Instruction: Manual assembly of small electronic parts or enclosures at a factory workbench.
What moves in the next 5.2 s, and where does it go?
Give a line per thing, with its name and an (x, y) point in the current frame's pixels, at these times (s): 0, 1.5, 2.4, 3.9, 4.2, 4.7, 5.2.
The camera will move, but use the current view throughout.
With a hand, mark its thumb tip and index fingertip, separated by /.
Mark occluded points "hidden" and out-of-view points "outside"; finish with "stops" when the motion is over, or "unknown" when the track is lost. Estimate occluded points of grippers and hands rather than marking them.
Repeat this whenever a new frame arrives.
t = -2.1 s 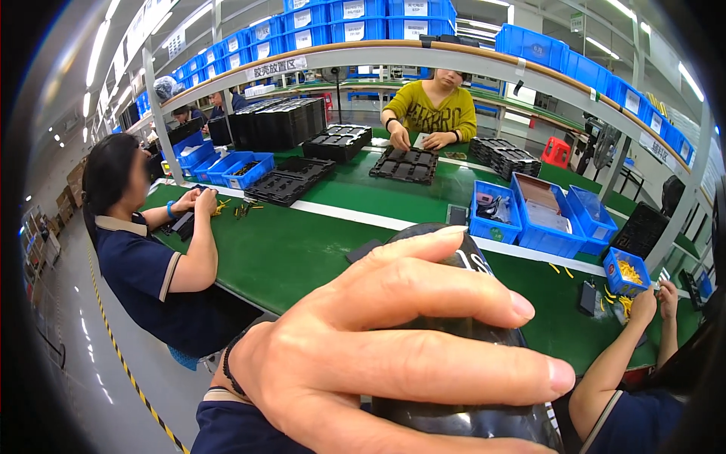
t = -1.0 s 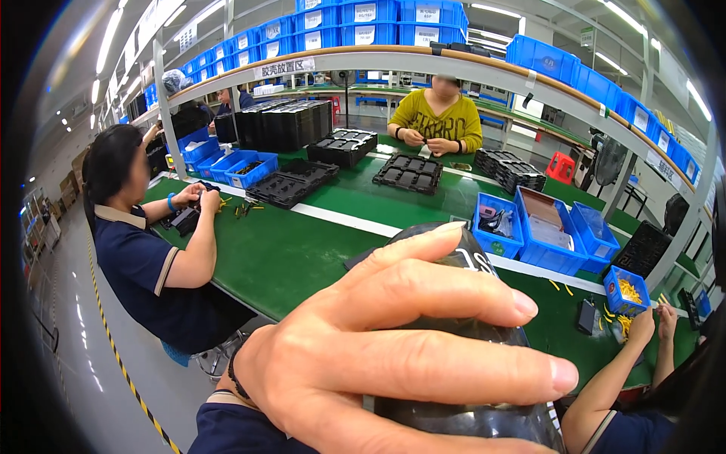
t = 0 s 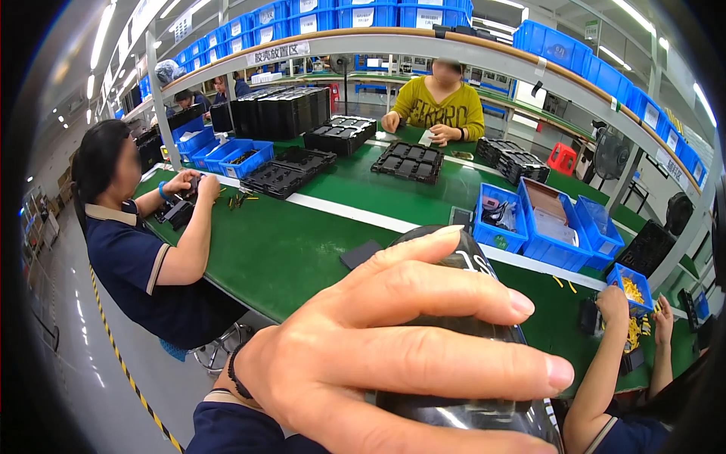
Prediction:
dark translucent water bottle: (463, 333) (437, 359) (444, 346) (406, 330) (421, 338) (419, 350) (405, 375)
left hand: (501, 371)/(495, 427) (442, 398)/(455, 404) (457, 371)/(490, 365) (457, 420)/outside (476, 427)/outside (477, 447)/outside unknown

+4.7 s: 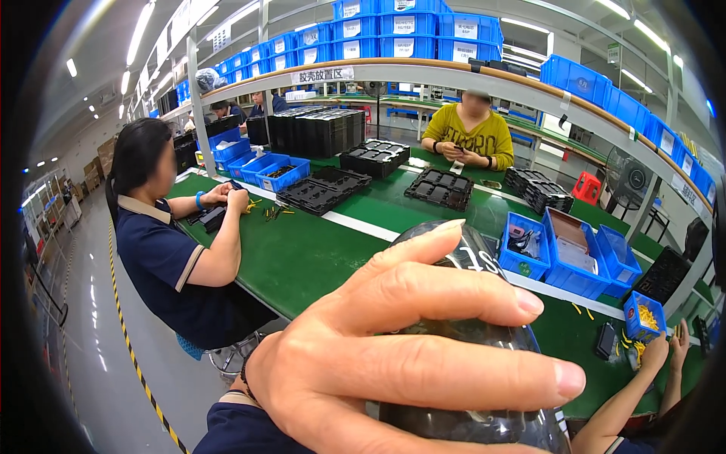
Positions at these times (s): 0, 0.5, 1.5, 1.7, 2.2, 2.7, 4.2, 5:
dark translucent water bottle: (465, 333) (457, 348) (434, 388) (438, 393) (432, 411) (440, 411) (448, 416) (452, 402)

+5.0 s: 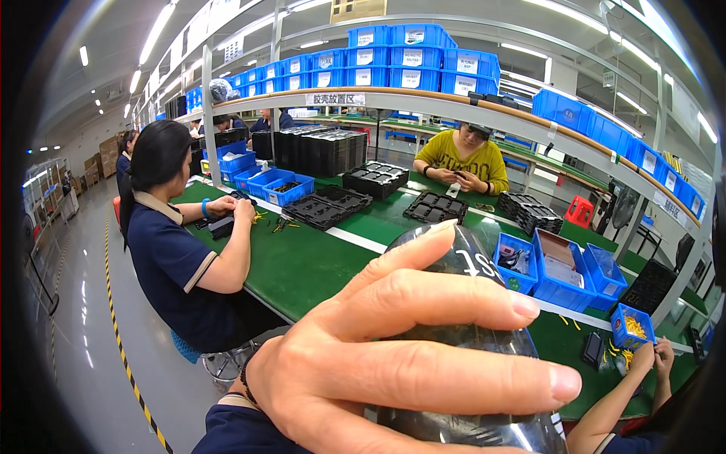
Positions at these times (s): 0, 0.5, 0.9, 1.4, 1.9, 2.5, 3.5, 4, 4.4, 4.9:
dark translucent water bottle: (462, 336) (463, 340) (462, 339) (472, 336) (474, 362) (470, 394) (458, 400) (444, 433) (436, 441) (449, 446)
blue bottle cap with strap: hidden hidden hidden hidden hidden (491, 376) (505, 375) (510, 432) (473, 442) (476, 439)
left hand: (483, 401)/(470, 429) (507, 404)/(496, 436) (484, 408)/(467, 438) (467, 410)/(456, 436) (496, 384)/(495, 402) (461, 418)/(475, 423) (454, 425)/(470, 423) (428, 453)/(467, 417) outside/(465, 424) outside/(473, 435)
right hand: (485, 381)/(493, 354) (485, 380)/(493, 354) (485, 380)/(493, 354) (485, 382)/(493, 355) (488, 383)/(495, 356) (491, 387)/(497, 357) (509, 390)/(512, 355) outside/(513, 413) outside/(475, 425) (479, 447)/(481, 427)

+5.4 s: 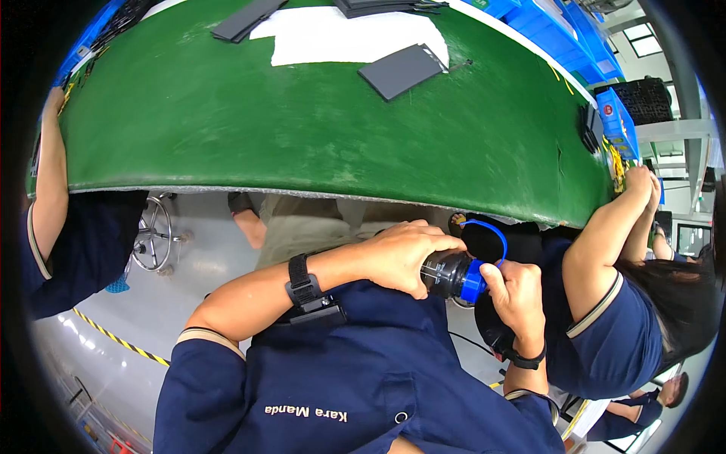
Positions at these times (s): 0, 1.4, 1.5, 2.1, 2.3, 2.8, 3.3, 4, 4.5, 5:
dark translucent water bottle: (440, 270) (438, 262) (437, 262) (459, 265) (466, 263) (468, 260) (400, 277) hidden hidden hidden
blue bottle cap with strap: (474, 283) (477, 278) (476, 278) (468, 295) (469, 301) (470, 279) (403, 278) hidden hidden hidden
left hand: (422, 292)/(460, 246) (426, 276)/(468, 247) (426, 274)/(468, 246) (443, 269)/(480, 260) (459, 267)/(484, 266) (435, 260)/(471, 236) (226, 227)/(226, 212) (96, 170)/(106, 160) (117, 344)/(119, 330) (250, 366)/(241, 354)
right hand: (476, 275)/(494, 279) (477, 271)/(472, 269) (477, 270)/(470, 269) (459, 319)/(464, 300) (451, 326)/(455, 311) (470, 270)/(468, 266) (409, 256)/(402, 266) (374, 268)/(367, 274) (358, 290)/(358, 295) (390, 256)/(383, 258)

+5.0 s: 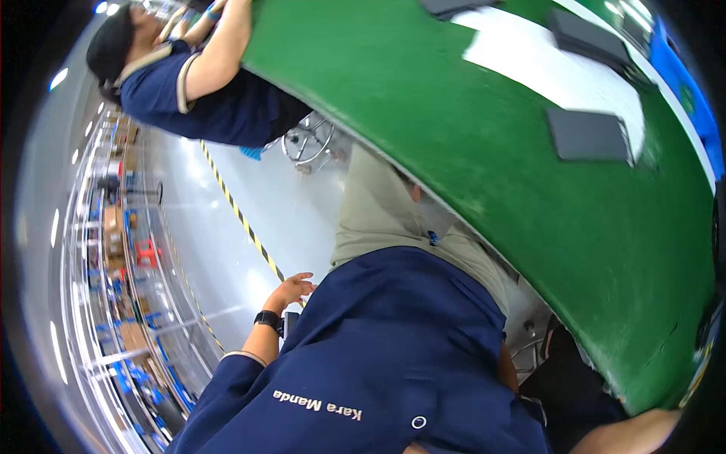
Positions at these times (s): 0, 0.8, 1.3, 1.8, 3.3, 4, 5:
left hand: (310, 288)/(312, 275) (291, 309)/(288, 297) (354, 320)/(353, 310) (295, 342)/(298, 342) (336, 232)/(368, 209) (360, 28)/(410, 10) outside
right hand: (493, 303)/(487, 300) (504, 252)/(500, 256) (510, 259)/(506, 263) (508, 294)/(505, 297) (488, 322)/(501, 298) (406, 355)/(408, 282) unknown

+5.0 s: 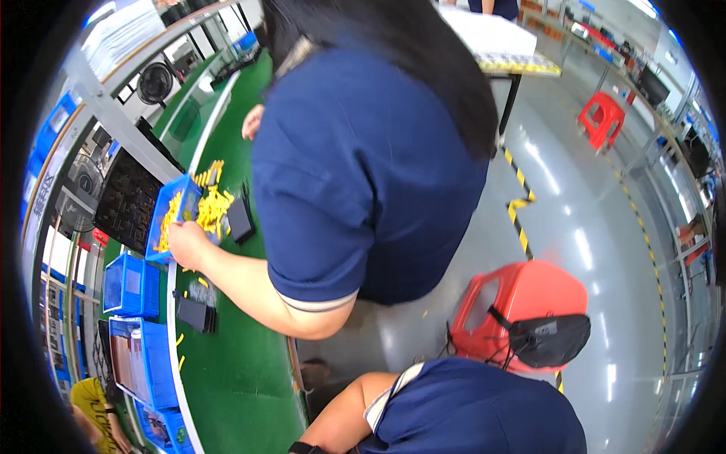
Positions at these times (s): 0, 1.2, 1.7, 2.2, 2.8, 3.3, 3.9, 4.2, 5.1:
right hand: outside (228, 417)/(221, 410) (106, 310)/(112, 314) (63, 368)/(71, 382) outside outside outside outside outside

